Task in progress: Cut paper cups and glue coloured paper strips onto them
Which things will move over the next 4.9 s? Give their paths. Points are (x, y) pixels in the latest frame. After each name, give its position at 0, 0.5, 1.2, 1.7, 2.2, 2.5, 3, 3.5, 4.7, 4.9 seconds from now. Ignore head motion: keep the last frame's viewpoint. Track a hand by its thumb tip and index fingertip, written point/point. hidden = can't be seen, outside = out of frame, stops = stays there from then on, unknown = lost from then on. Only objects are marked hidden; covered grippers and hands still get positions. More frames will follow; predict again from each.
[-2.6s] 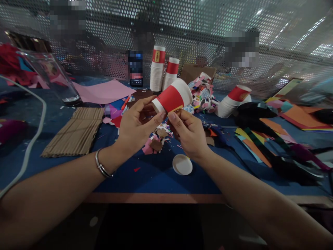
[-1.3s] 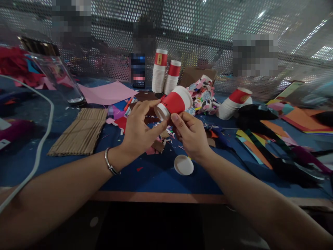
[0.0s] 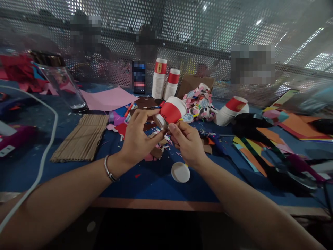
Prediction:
red and white paper cup: (172, 112) (169, 118) (169, 118) (180, 115) (240, 89) (245, 89) (244, 94) (235, 100) stops
white paper cup base: (160, 123) (160, 126) (151, 119) (158, 127) (160, 129) (161, 131) (162, 132) (163, 126) stops
small metal scissors: hidden (174, 123) (179, 123) (186, 113) (252, 80) (255, 78) (253, 82) (202, 100) (172, 135) (172, 135)
left hand: (165, 131)/(160, 113) (166, 134)/(159, 118) (155, 119)/(153, 112) (155, 124)/(163, 119) (157, 122)/(165, 124) (157, 123)/(165, 125) (159, 124)/(166, 126) (166, 130)/(166, 117) (165, 136)/(170, 120) (166, 138)/(169, 117)
right hand: (169, 123)/(173, 137) (172, 119)/(174, 134) (177, 129)/(180, 127) (184, 120)/(188, 120) (242, 87)/(250, 86) (247, 83)/(255, 86) (247, 89)/(253, 89) (194, 105)/(197, 108) (171, 135)/(178, 141) (171, 136)/(178, 143)

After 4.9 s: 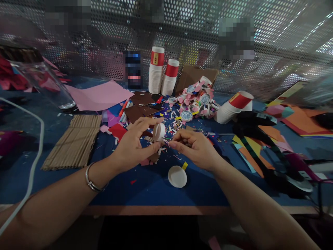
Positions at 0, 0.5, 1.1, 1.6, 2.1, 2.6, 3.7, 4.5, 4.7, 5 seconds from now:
white paper cup base: (159, 132) (157, 133) (160, 136) (161, 138) (161, 137) (161, 137) (161, 152) (159, 158) (161, 158) (162, 148)
small metal scissors: (169, 141) (169, 139) (171, 140) (171, 142) (173, 140) (173, 140) (178, 141) (175, 145) (173, 143) (172, 140)
left hand: (162, 144)/(165, 121) (160, 143)/(165, 125) (157, 143)/(169, 129) (157, 143)/(170, 131) (162, 145)/(170, 128) (162, 145)/(168, 127) (168, 146)/(166, 156) (171, 156)/(167, 161) (173, 158)/(168, 162) (171, 147)/(167, 149)
right hand: (167, 143)/(175, 149) (169, 139)/(178, 147) (170, 140)/(179, 148) (170, 144)/(182, 150) (172, 139)/(181, 148) (171, 140)/(182, 148) (167, 148)/(176, 144) (165, 155)/(171, 154) (167, 156)/(173, 155) (171, 141)/(173, 144)

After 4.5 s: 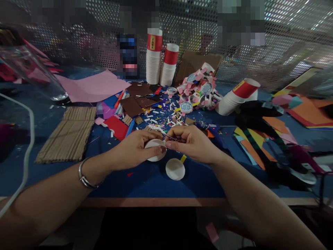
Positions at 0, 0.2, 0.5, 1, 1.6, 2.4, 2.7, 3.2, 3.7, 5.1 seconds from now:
white paper cup base: (155, 150) (157, 151) (158, 140) (156, 137) (157, 139) (156, 140) (157, 136) (160, 138) (162, 144) (154, 125)
small metal scissors: (172, 137) (169, 135) (169, 131) (166, 134) (168, 135) (166, 131) (172, 126) (178, 129) (176, 130) (166, 135)
left hand: (168, 149)/(164, 153) (170, 150)/(164, 155) (167, 138)/(164, 141) (164, 139)/(164, 141) (165, 140)/(162, 145) (165, 140)/(160, 142) (166, 136)/(155, 133) (169, 144)/(156, 131) (167, 131)/(158, 137) (160, 140)/(158, 114)
right hand: (161, 147)/(168, 147) (162, 148)/(170, 147) (167, 132)/(170, 135) (164, 140)/(168, 136) (165, 141)/(170, 140) (166, 134)/(172, 138) (165, 132)/(173, 132) (162, 139)/(169, 135) (162, 138)/(169, 138) (162, 140)/(167, 142)

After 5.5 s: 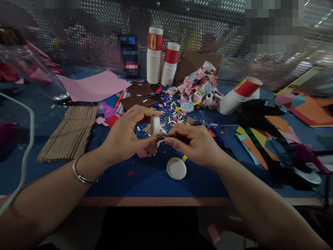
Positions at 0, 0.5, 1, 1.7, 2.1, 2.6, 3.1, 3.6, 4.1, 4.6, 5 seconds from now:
white paper cup base: (156, 126) (156, 125) (157, 128) (154, 128) (158, 146) (157, 148) (157, 134) (157, 136) (158, 139) (156, 139) (156, 134)
small metal scissors: (166, 136) (167, 134) (168, 134) (168, 134) (171, 134) (173, 131) (171, 129) (167, 133) (168, 135) (167, 133) (174, 124)
left hand: (160, 139)/(161, 115) (161, 139)/(159, 117) (156, 140)/(162, 121) (162, 131)/(160, 133) (165, 147)/(160, 151) (168, 148)/(160, 154) (164, 136)/(163, 139) (165, 140)/(166, 140) (165, 141)/(162, 145) (166, 139)/(161, 145) (166, 134)/(157, 132)
right hand: (163, 140)/(168, 144) (165, 135)/(171, 139) (166, 135)/(172, 141) (165, 137)/(175, 140) (160, 141)/(170, 141) (162, 145)/(169, 144) (167, 134)/(170, 133) (165, 140)/(170, 136) (166, 141)/(174, 142) (166, 137)/(174, 143) (168, 130)/(176, 133)

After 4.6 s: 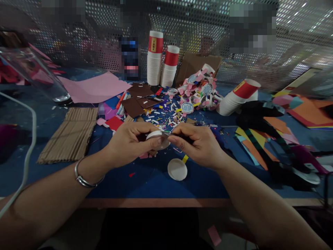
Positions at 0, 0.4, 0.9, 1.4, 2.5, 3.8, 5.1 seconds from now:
white paper cup base: (158, 140) (158, 136) (163, 142) stops
small metal scissors: (169, 134) (175, 125) (177, 132) (178, 132) (180, 128) (182, 125) (181, 124)
left hand: (167, 140)/(162, 146) (167, 135)/(158, 133) (170, 138)/(159, 136) (171, 146)/(163, 139) (166, 140)/(163, 133) (160, 138)/(162, 132) (162, 140)/(162, 136)
right hand: (168, 138)/(175, 144) (169, 131)/(177, 134) (165, 140)/(174, 138) (164, 140)/(174, 138) (171, 131)/(175, 133) (178, 128)/(184, 131) (178, 128)/(185, 132)

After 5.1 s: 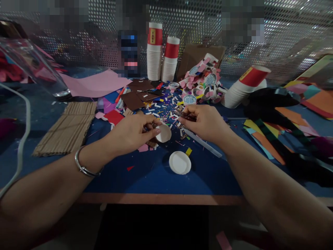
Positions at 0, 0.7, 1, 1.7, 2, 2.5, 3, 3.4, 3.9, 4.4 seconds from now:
white paper cup base: (180, 162) (180, 162) (173, 143) (168, 126) (167, 126) (156, 110) (156, 112) (156, 111) (156, 114) (157, 116)
small metal scissors: (183, 115) (184, 115) (184, 114) (180, 114) (181, 112) (169, 117) (166, 121) (165, 122) (167, 118) (167, 117)
left hand: (162, 131)/(163, 128) (184, 186)/(179, 152) (172, 155)/(171, 138) (172, 128)/(168, 115) (170, 130)/(169, 113) (159, 123)/(160, 101) (161, 127)/(163, 103) (160, 126)/(159, 100) (160, 130)/(160, 106) (158, 129)/(163, 108)
right hand: (180, 120)/(187, 122) (179, 120)/(185, 122) (175, 118)/(182, 121) (168, 120)/(178, 123) (168, 119)/(175, 120) (165, 120)/(169, 123) (162, 124)/(170, 130) (162, 127)/(170, 133) (164, 122)/(171, 129) (164, 122)/(174, 131)

